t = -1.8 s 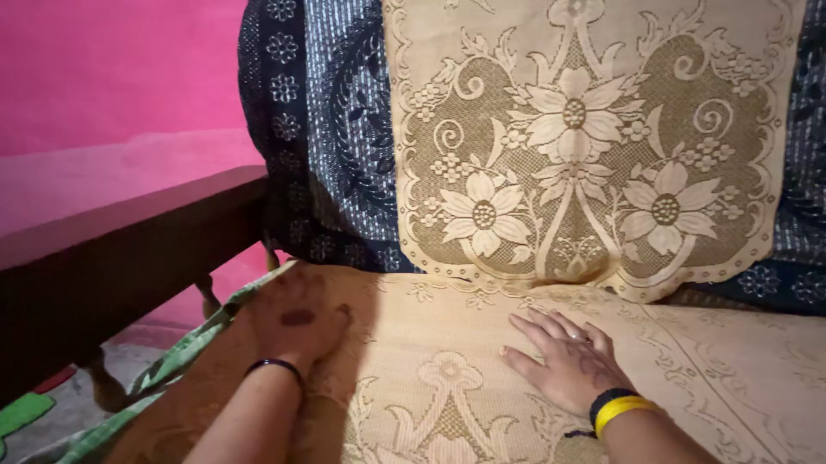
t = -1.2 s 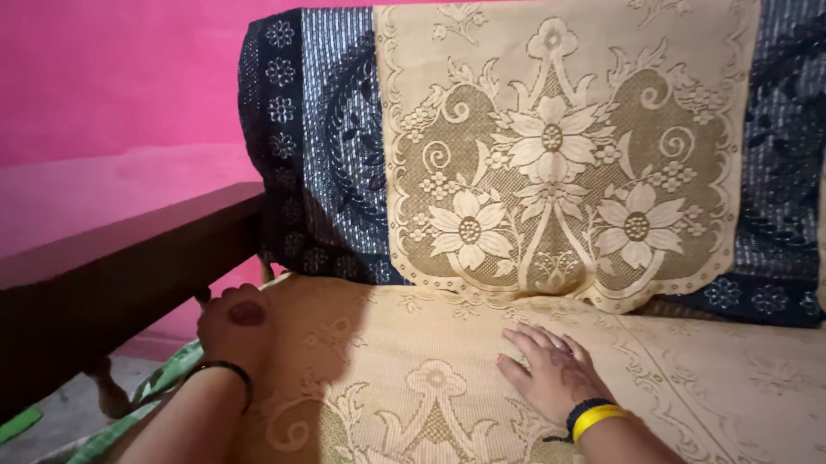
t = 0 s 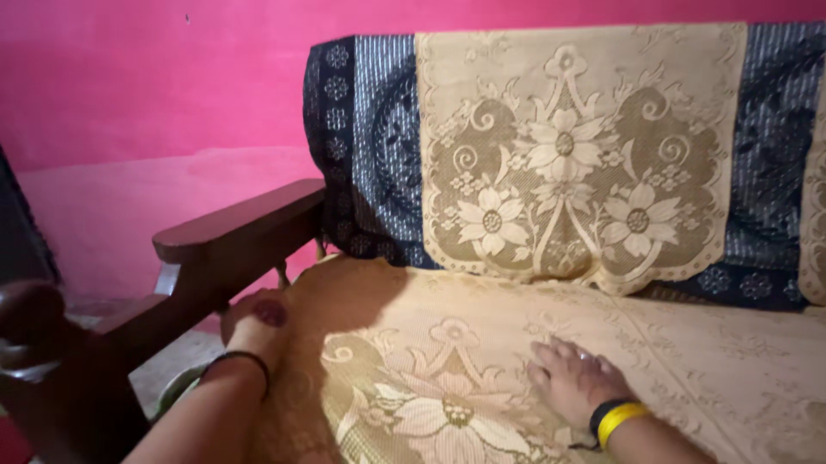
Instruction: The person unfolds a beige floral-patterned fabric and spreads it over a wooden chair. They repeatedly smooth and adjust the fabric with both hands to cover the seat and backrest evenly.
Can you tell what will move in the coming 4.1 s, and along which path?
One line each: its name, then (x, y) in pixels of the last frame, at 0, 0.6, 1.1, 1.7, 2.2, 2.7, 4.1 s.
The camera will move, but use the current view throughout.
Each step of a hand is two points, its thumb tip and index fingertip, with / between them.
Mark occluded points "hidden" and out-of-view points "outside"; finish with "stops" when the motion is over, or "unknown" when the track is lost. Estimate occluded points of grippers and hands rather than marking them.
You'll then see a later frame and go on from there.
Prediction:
beige floral lace seat cover: (484, 380) (477, 410) (484, 414) (487, 418) (489, 419) (485, 424) (509, 415)
left hand: (288, 311)/(283, 306) (268, 320)/(261, 318) (228, 341)/(220, 340) (306, 345)/(295, 338) (455, 386)/(412, 351) (294, 372)/(275, 339) (435, 444)/(405, 388)
right hand: (531, 370)/(538, 346) (534, 363)/(539, 342) (537, 358)/(540, 339) (538, 355)/(542, 338) (541, 356)/(543, 341) (542, 358)/(546, 341) (577, 369)/(590, 356)

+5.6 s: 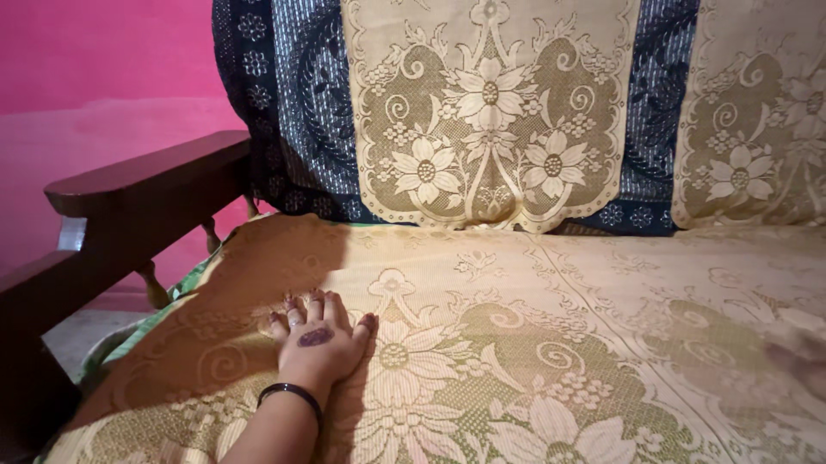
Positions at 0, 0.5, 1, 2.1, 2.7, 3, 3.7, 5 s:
beige floral lace seat cover: (458, 348) (432, 333) (388, 310) (382, 308) (379, 303) (380, 310) (376, 328) (405, 369)
left hand: (368, 322)/(327, 292) (437, 312)/(418, 284) (290, 278)/(278, 250) (256, 237)/(240, 239) (262, 234)/(237, 231) (227, 232)/(216, 240) (215, 207)/(211, 215) (330, 287)/(302, 262)
right hand: (678, 339)/(705, 312) (441, 301)/(456, 280) (416, 287)/(444, 261) (424, 279)/(447, 259) (426, 273)/(449, 253) (427, 273)/(448, 253) (430, 275)/(452, 257) (453, 271)/(465, 264)

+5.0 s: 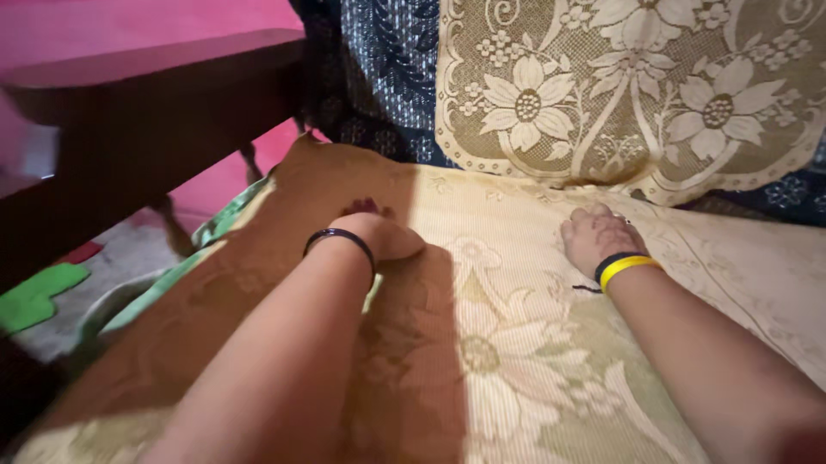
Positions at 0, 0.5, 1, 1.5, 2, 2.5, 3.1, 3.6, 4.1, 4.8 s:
beige floral lace seat cover: (497, 335) (490, 315) (490, 324) (486, 327) (485, 339) (498, 338) (564, 348) (530, 333) (518, 343) (514, 312)
left hand: (415, 238)/(379, 207) (345, 247)/(313, 205) (384, 255)/(334, 202) (341, 275)/(305, 231) (336, 276)/(307, 233) (339, 270)/(321, 239) (496, 300)/(460, 253) (482, 295)/(450, 274) (440, 297)/(429, 280) (376, 244)/(369, 227)
right hand: (560, 225)/(572, 217) (551, 261)/(566, 227) (558, 261)/(569, 236) (555, 267)/(566, 250) (407, 309)/(430, 264) (637, 302)/(660, 282) (734, 325)/(752, 280) (816, 307)/outside (539, 282)/(553, 239) (636, 272)/(656, 238)

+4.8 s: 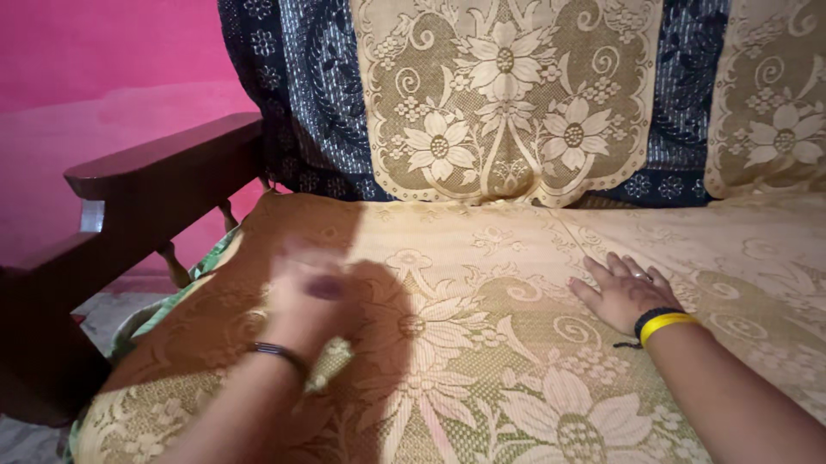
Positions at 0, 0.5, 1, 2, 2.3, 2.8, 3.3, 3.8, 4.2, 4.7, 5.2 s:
beige floral lace seat cover: (471, 329) (503, 334) (505, 339) (520, 302) (524, 301) (536, 284) (543, 297) (575, 292) stops
left hand: (346, 276)/(340, 263) (397, 294)/(353, 269) (460, 307)/(451, 271) (554, 258)/(513, 246) (529, 261)/(501, 246) (539, 265)/(511, 255) (542, 249)/(513, 244) (533, 236)/(505, 233) (529, 231)/(498, 230) (537, 240)/(504, 224) (631, 269)/(583, 247)
right hand: (573, 287)/(589, 256) (710, 311)/(723, 279) (609, 316)/(610, 301) (586, 253)/(582, 245) (578, 262)/(577, 256) (576, 263)/(578, 249) (571, 247)/(574, 239) (618, 254)/(621, 238) (701, 252)/(713, 237) (710, 252)/(714, 236) (717, 224)/(713, 218)

